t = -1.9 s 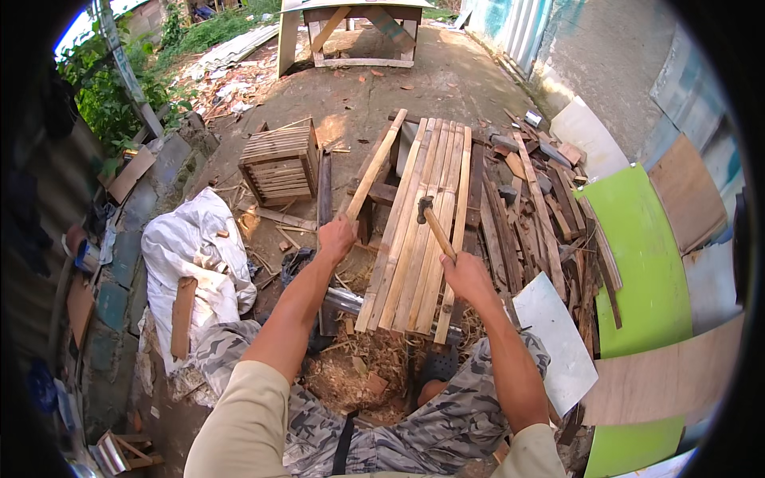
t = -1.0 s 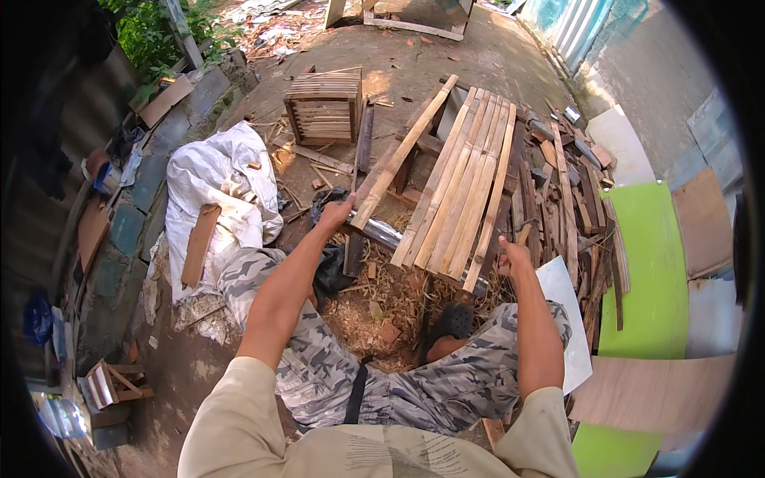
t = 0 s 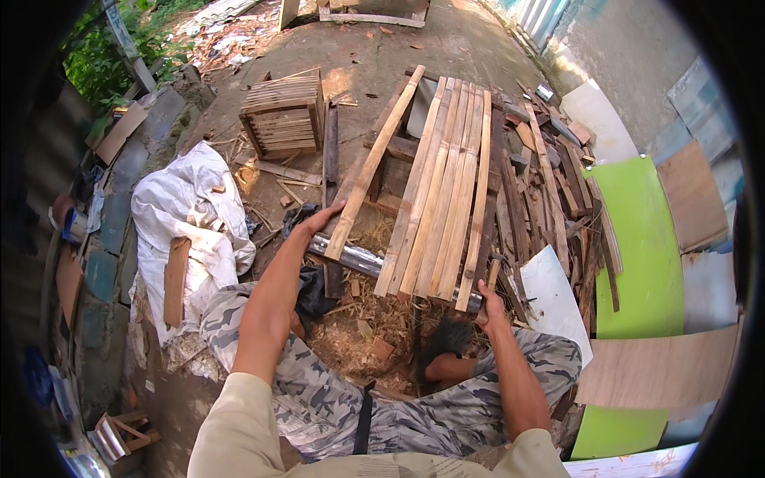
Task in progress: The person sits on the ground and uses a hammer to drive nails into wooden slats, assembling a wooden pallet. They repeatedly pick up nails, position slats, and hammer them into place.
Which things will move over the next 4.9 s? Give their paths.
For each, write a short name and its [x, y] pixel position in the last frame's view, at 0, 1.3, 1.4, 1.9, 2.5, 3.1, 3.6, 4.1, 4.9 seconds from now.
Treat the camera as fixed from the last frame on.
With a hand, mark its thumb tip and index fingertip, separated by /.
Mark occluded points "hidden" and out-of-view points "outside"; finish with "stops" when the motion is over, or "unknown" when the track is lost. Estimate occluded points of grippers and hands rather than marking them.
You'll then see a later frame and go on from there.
claw hammer with wooden handle: [493, 276] [551, 246] [553, 241] [490, 186] [395, 134] [398, 142] [401, 150] stops
wide yellowish bamboo slat: [372, 160] [412, 181] [412, 182] [436, 175] stops
dark wooden frame topped with slats: [412, 188] [455, 187] [457, 188] [450, 173] stops
narrow pale bamboo slat: [409, 185] [459, 189] [460, 190] [459, 164] stops
left hand: [346, 200]/[350, 217] [410, 243]/[400, 263] [412, 246]/[405, 265] [393, 249]/[374, 263] [308, 244]/[304, 246] [313, 233]/[310, 235] [308, 235]/[306, 240] [312, 236]/[307, 238] [301, 242]/[299, 244]
right hand: [479, 280]/[470, 284] [543, 252]/[539, 260] [542, 252]/[543, 260] [472, 215]/[487, 220] [403, 157]/[412, 146] [404, 164]/[411, 158] stops

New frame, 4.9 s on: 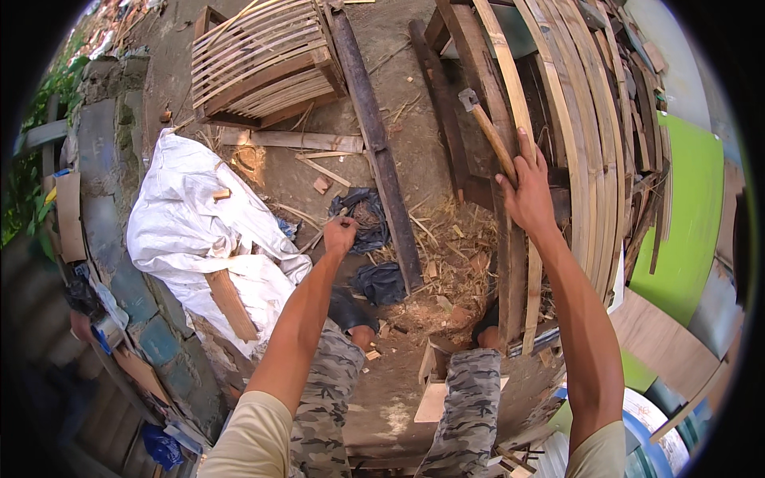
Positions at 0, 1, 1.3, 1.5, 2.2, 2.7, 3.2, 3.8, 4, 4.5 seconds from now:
claw hammer with wooden handle: [493, 137] [475, 151] [466, 158] [464, 162] [470, 170] [516, 33] [518, 8] [519, 14] stops
wide yellowish bamboo slat: [527, 143] [527, 143] [485, 136] [483, 132] [488, 133] [512, 134] [522, 127] stops
small metal nail: [345, 219] [436, 22] outside outside outside outside outside outside outside outside
left hand: [355, 224]/[352, 223] [439, 26]/[433, 25] outside outside outside outside outside outside stops
right hand: [503, 177]/[514, 170] [493, 190]/[499, 183] [490, 206]/[494, 194] [488, 208]/[492, 198] [489, 213]/[498, 202] [502, 60]/[516, 60] [489, 23]/[504, 40] [489, 26]/[504, 42] [494, 26]/[508, 43] [496, 25]/[507, 41]

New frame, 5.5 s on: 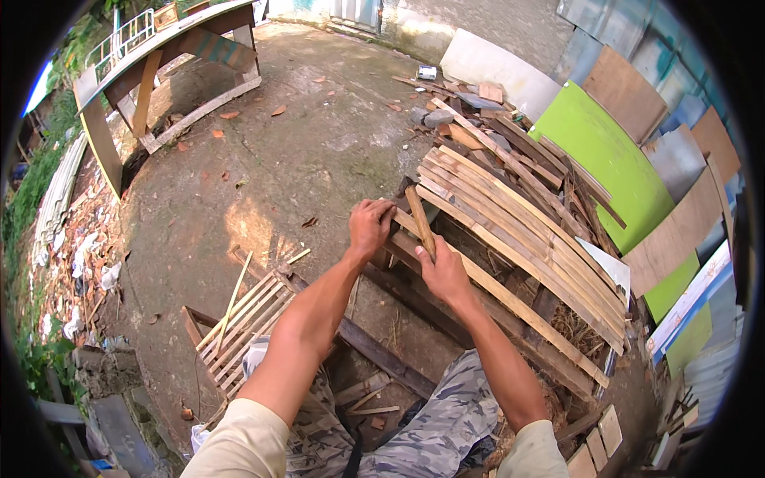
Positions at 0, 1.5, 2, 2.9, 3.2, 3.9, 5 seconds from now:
claw hammer with wooden handle: [420, 217] [422, 210] [429, 220] [432, 200] [431, 209] [442, 211] [403, 221]
left hand: [393, 210]/[392, 205] [393, 209]/[391, 204] [373, 181]/[367, 190] [381, 186]/[371, 206] stops
right hand: [419, 247]/[428, 240] [416, 245]/[427, 245] [425, 250]/[429, 256] [417, 241]/[426, 246] [419, 244]/[426, 248] [426, 239]/[429, 252] [413, 257]/[425, 254]

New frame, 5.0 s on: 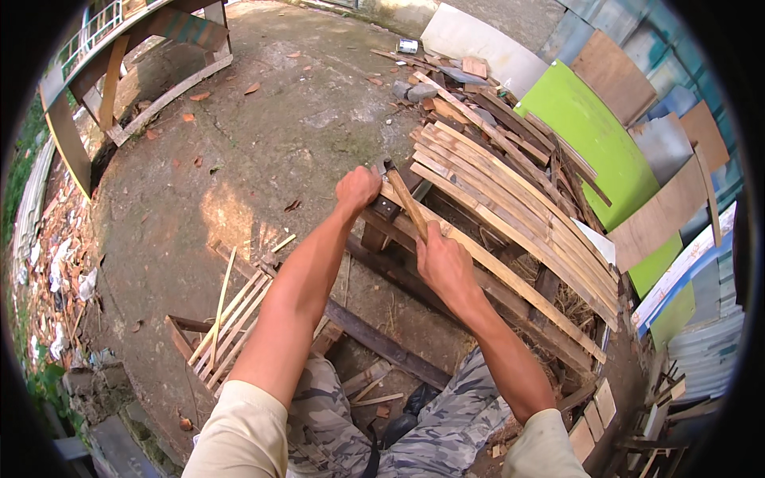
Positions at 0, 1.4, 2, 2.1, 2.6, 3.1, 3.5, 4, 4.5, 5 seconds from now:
claw hammer with wooden handle: [408, 203] [437, 177] [418, 202] [422, 194] [438, 180] [419, 211] [415, 215] [427, 196] [406, 216] [566, 261]
wide yellowish bamboo slat: [489, 261] [494, 264] [495, 265] [492, 263] [490, 262] [494, 263] [493, 263] [487, 261] [490, 266] [505, 279]
left hand: [376, 169]/[366, 182] [377, 169]/[366, 181] [380, 170]/[369, 182] [378, 171]/[366, 182] [375, 171]/[364, 182] [377, 170]/[364, 182] [376, 170]/[363, 183] [370, 169]/[358, 183] [371, 166]/[359, 181] [441, 205]/[435, 190]
right hand: [420, 242]/[433, 239] [433, 214]/[443, 222] [424, 227]/[435, 235] [425, 224]/[436, 233] [425, 221]/[434, 229] [414, 236]/[422, 250] [415, 241]/[421, 253] [418, 232]/[425, 244] [411, 245]/[423, 253] [549, 287]/[555, 296]

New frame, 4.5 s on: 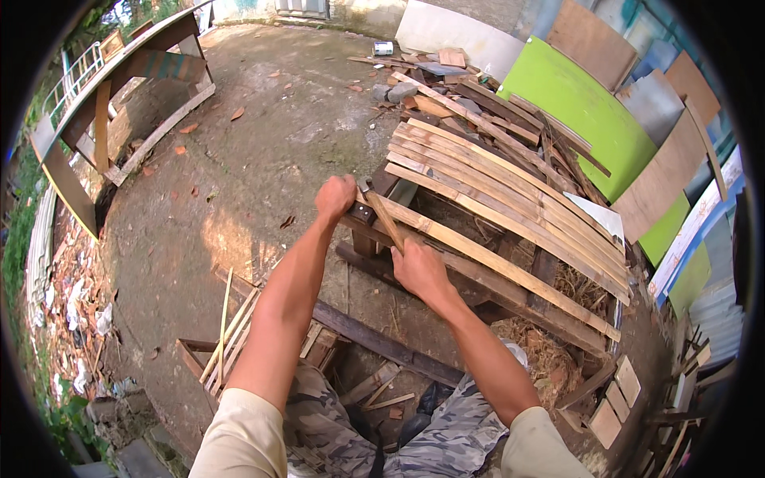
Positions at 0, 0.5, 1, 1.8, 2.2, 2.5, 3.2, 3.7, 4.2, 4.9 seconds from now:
claw hammer with wooden handle: [384, 217] [559, 239] [568, 261] [568, 259] [571, 260] [565, 257] stops
wide yellowish bamboo slat: [482, 255] [497, 266] [495, 276] [486, 269] stops
narrow pale bamboo slat: [512, 225] [512, 225] [512, 225] [512, 233] [508, 242] [510, 248] [508, 254] [501, 253] stops
left hand: [349, 174]/[341, 190] [418, 201]/[411, 187] [498, 250]/[473, 259] [504, 237]/[510, 220] [496, 240]/[503, 228] [486, 240]/[497, 228] [494, 249]/[492, 237] [492, 247]/[493, 236] [498, 248]/[499, 238] [446, 207]/[411, 171]
right hand: [392, 245]/[406, 251] [545, 268]/[553, 277] [546, 291]/[560, 299] [551, 288]/[560, 298] [552, 287]/[560, 294] [551, 282]/[559, 287] [554, 282]/[563, 281] [552, 280]/[559, 288] [554, 283]/[561, 288] [554, 284]/[564, 282]

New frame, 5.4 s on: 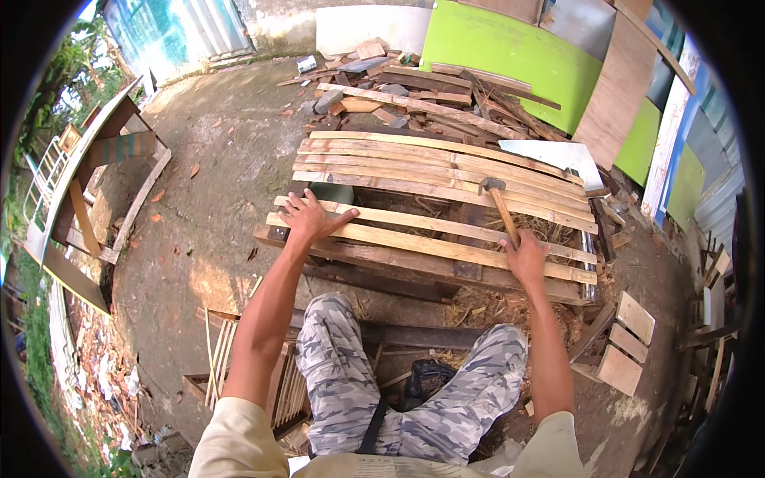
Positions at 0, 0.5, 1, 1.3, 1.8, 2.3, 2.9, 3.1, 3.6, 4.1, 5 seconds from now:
claw hammer with wooden handle: [503, 212] [501, 212] [500, 211] [495, 208] [492, 208] [492, 208] [528, 217] [522, 218] [524, 221] stops
narrow pale bamboo slat: [436, 225] [433, 224] [438, 224] [441, 225] [449, 226] stops
right hand: [502, 240]/[515, 240] [502, 242]/[516, 243] [502, 240]/[515, 236] [499, 240]/[511, 238] [496, 239]/[507, 236] [495, 235]/[508, 238] [518, 242]/[533, 235] [517, 247]/[534, 238] stops

